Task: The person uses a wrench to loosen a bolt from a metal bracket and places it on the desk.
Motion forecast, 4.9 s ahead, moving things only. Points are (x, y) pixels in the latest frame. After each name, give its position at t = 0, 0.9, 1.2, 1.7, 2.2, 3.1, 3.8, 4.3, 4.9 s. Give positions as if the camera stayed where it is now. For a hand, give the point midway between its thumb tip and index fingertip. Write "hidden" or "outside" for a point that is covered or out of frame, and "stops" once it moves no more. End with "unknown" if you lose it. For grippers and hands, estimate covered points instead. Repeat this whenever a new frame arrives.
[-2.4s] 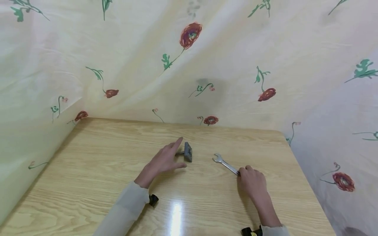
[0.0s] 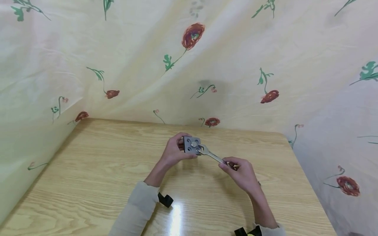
silver combination wrench: (229, 166) (226, 166) (224, 167) (229, 168) (226, 182) (232, 166) (224, 169) (223, 189) (231, 181)
gray square metal bracket: (192, 146) (195, 146) (196, 147) (198, 156) (198, 195) (192, 158) (193, 160) (197, 209) (198, 202)
steel hex bolt: (194, 144) (197, 145) (199, 146) (200, 155) (199, 194) (193, 156) (195, 158) (199, 207) (200, 201)
left hand: (200, 146) (204, 147) (205, 148) (206, 157) (204, 196) (200, 159) (201, 160) (205, 207) (205, 202)
right hand: (226, 165) (222, 164) (220, 165) (223, 167) (223, 188) (228, 165) (219, 168) (222, 195) (231, 185)

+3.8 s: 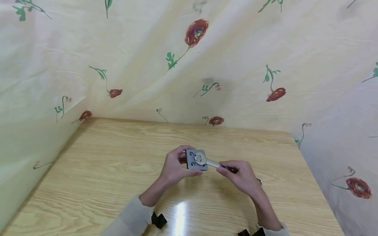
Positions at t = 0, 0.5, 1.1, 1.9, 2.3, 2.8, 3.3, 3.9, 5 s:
silver combination wrench: (228, 169) (228, 189) (236, 182) (227, 167) (218, 169) (225, 170) (234, 180) (229, 190) (254, 170)
gray square metal bracket: (197, 160) (201, 211) (202, 203) (190, 153) (186, 151) (194, 157) (200, 190) (199, 212) (185, 160)
steel hex bolt: (198, 158) (203, 209) (204, 202) (191, 151) (188, 149) (196, 155) (202, 189) (201, 210) (187, 159)
left hand: (205, 161) (209, 209) (209, 203) (199, 153) (195, 150) (202, 157) (208, 192) (205, 209) (193, 162)
right hand: (223, 168) (227, 196) (235, 186) (222, 166) (213, 169) (218, 168) (228, 187) (226, 198) (250, 165)

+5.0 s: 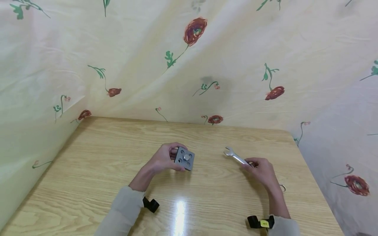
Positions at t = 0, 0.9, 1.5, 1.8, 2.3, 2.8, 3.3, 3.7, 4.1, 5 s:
gray square metal bracket: (184, 159) (182, 155) (182, 155) (183, 156) (189, 158) (190, 156) (191, 159) stops
steel hex bolt: (186, 157) (184, 154) (184, 154) (185, 155) (191, 157) (193, 156) (194, 158) stops
left hand: (192, 161) (190, 156) (190, 156) (191, 156) (198, 159) (201, 157) (201, 160) stops
right hand: (249, 163) (252, 163) (252, 164) (251, 159) (214, 158) (199, 157) (200, 161) stops

